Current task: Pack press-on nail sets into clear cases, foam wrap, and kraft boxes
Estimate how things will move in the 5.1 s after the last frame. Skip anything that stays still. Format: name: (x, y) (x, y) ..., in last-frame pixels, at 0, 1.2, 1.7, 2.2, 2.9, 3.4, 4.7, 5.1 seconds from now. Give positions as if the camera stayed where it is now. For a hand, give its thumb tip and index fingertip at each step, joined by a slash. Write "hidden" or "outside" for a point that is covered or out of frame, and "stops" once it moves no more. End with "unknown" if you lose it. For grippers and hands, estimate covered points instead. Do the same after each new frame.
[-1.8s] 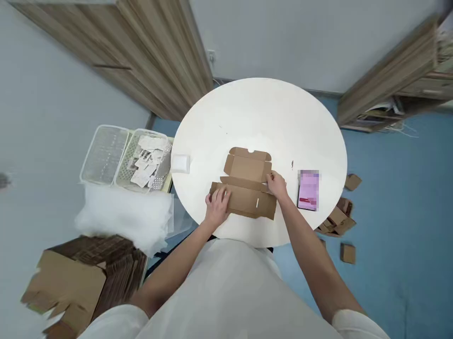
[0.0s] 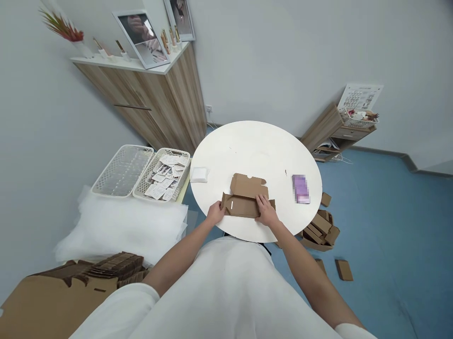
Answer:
brown kraft mailer box: (246, 199) (246, 200) (246, 200) (247, 201) (251, 203) (256, 200) (263, 188) (263, 188)
left hand: (224, 207)/(224, 207) (232, 209)/(228, 206) (237, 222)/(235, 194) (241, 224)/(236, 195) (248, 226)/(241, 198) (248, 215)/(239, 207) (200, 189)/(190, 186) (196, 178)/(192, 173)

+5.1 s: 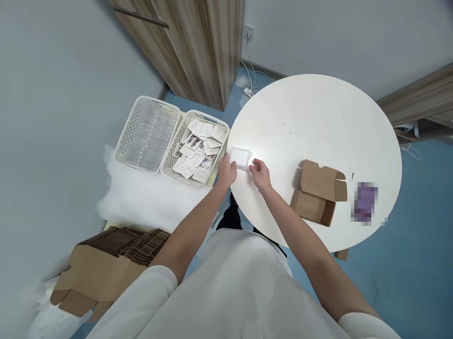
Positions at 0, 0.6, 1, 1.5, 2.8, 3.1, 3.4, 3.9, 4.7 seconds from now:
brown kraft mailer box: (317, 195) (317, 195) (317, 195) (317, 195) (316, 196) (315, 195) (319, 197) (325, 203) (320, 215)
white foam-wrapped nail case: (240, 158) (254, 173) (298, 194) (314, 207) (315, 209) (315, 209) (315, 209) (315, 209) hidden
left hand: (235, 162)/(229, 153) (246, 177)/(244, 169) (286, 197)/(285, 186) (304, 212)/(307, 202) (313, 188)/(302, 184) (310, 185)/(300, 184) (309, 180)/(302, 186) (302, 186)/(303, 186) (309, 208)/(303, 204)
right hand: (251, 166)/(253, 160) (261, 180)/(264, 174) (306, 204)/(306, 196) (319, 218)/(317, 209) (325, 214)/(326, 205) (323, 212)/(325, 204) (349, 195)/(334, 191) (348, 216)/(344, 197) (350, 220)/(333, 212)

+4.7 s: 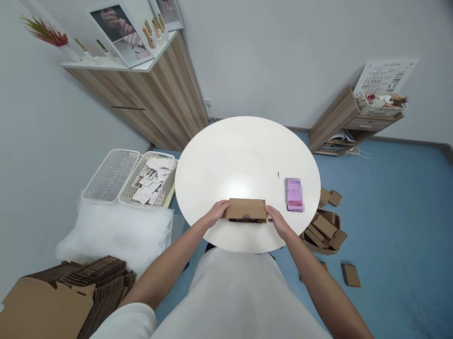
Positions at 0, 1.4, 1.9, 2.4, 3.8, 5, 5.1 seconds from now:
left hand: (231, 204)/(234, 204) (230, 217)/(225, 211) (230, 232)/(229, 210) (236, 211)/(233, 203) (233, 205)/(232, 194) (231, 204)/(229, 198) (231, 204)/(229, 198)
right hand: (268, 207)/(261, 206) (262, 220)/(262, 212) (259, 234)/(261, 215) (269, 206)/(264, 199) (265, 200)/(261, 196) (262, 203)/(260, 197) (262, 204)/(259, 197)

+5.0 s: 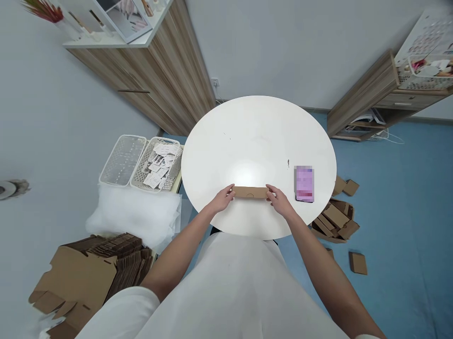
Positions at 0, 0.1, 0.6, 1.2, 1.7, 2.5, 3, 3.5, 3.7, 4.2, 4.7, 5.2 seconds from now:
brown kraft mailer box: (251, 193) (249, 191) (251, 197) (255, 202) (262, 208) (341, 221) (341, 221) hidden hidden hidden hidden hidden
left hand: (235, 192)/(234, 185) (235, 192)/(234, 185) (228, 214)/(230, 202) (231, 213)/(228, 201) (251, 223)/(249, 206) (374, 260)/(364, 236) (280, 233)/(277, 220) (224, 224)/(223, 215) (213, 229)/(211, 220) (166, 208)/(166, 200) (147, 186)/(147, 178) (150, 183)/(154, 179)
right hand: (268, 192)/(266, 186) (267, 192)/(265, 186) (258, 219)/(259, 210) (261, 222)/(270, 215) (274, 239)/(284, 222) (380, 278)/(393, 278) (304, 233)/(307, 219) (245, 219)/(244, 210) (235, 211)/(236, 206) (194, 198)/(195, 194) (152, 185)/(153, 181) (160, 187)/(161, 182)

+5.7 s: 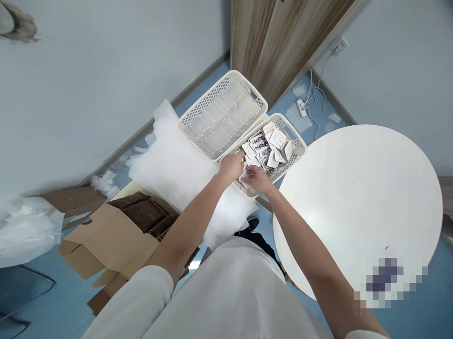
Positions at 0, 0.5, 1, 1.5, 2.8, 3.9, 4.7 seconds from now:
white card of pink press-on nails: (245, 170) (261, 175) (335, 270) (373, 327) (364, 321) (326, 248) (290, 209)
left hand: (242, 164)/(245, 157) (258, 164)/(257, 162) (324, 250)/(316, 251) (376, 316)/(360, 306) (362, 313)/(356, 297) (316, 254)/(318, 231) (283, 214)/(287, 202)
right hand: (242, 179)/(246, 170) (255, 189)/(261, 181) (354, 283)/(324, 254) (389, 331)/(375, 309) (380, 323)/(369, 310) (319, 257)/(331, 240) (285, 217)/(296, 202)

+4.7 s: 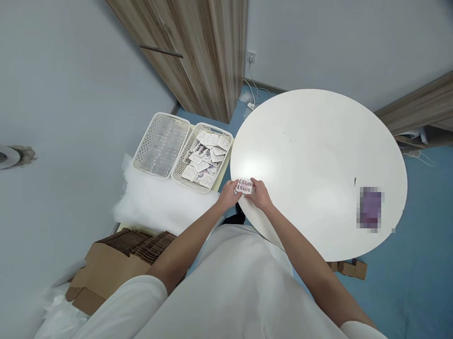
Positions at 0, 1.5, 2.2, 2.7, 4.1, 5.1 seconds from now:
white card of pink press-on nails: (244, 186) (243, 175) (242, 176) (243, 173) (243, 173) hidden
left hand: (241, 193)/(242, 182) (239, 186)/(240, 171) (236, 187)/(235, 171) (244, 204)/(242, 193) (187, 253)/(186, 237) (159, 133)/(155, 120)
right hand: (246, 195)/(250, 179) (243, 186)/(249, 172) (245, 188)/(250, 174) (263, 209)/(262, 201) (202, 235)/(203, 225) (172, 126)/(173, 120)

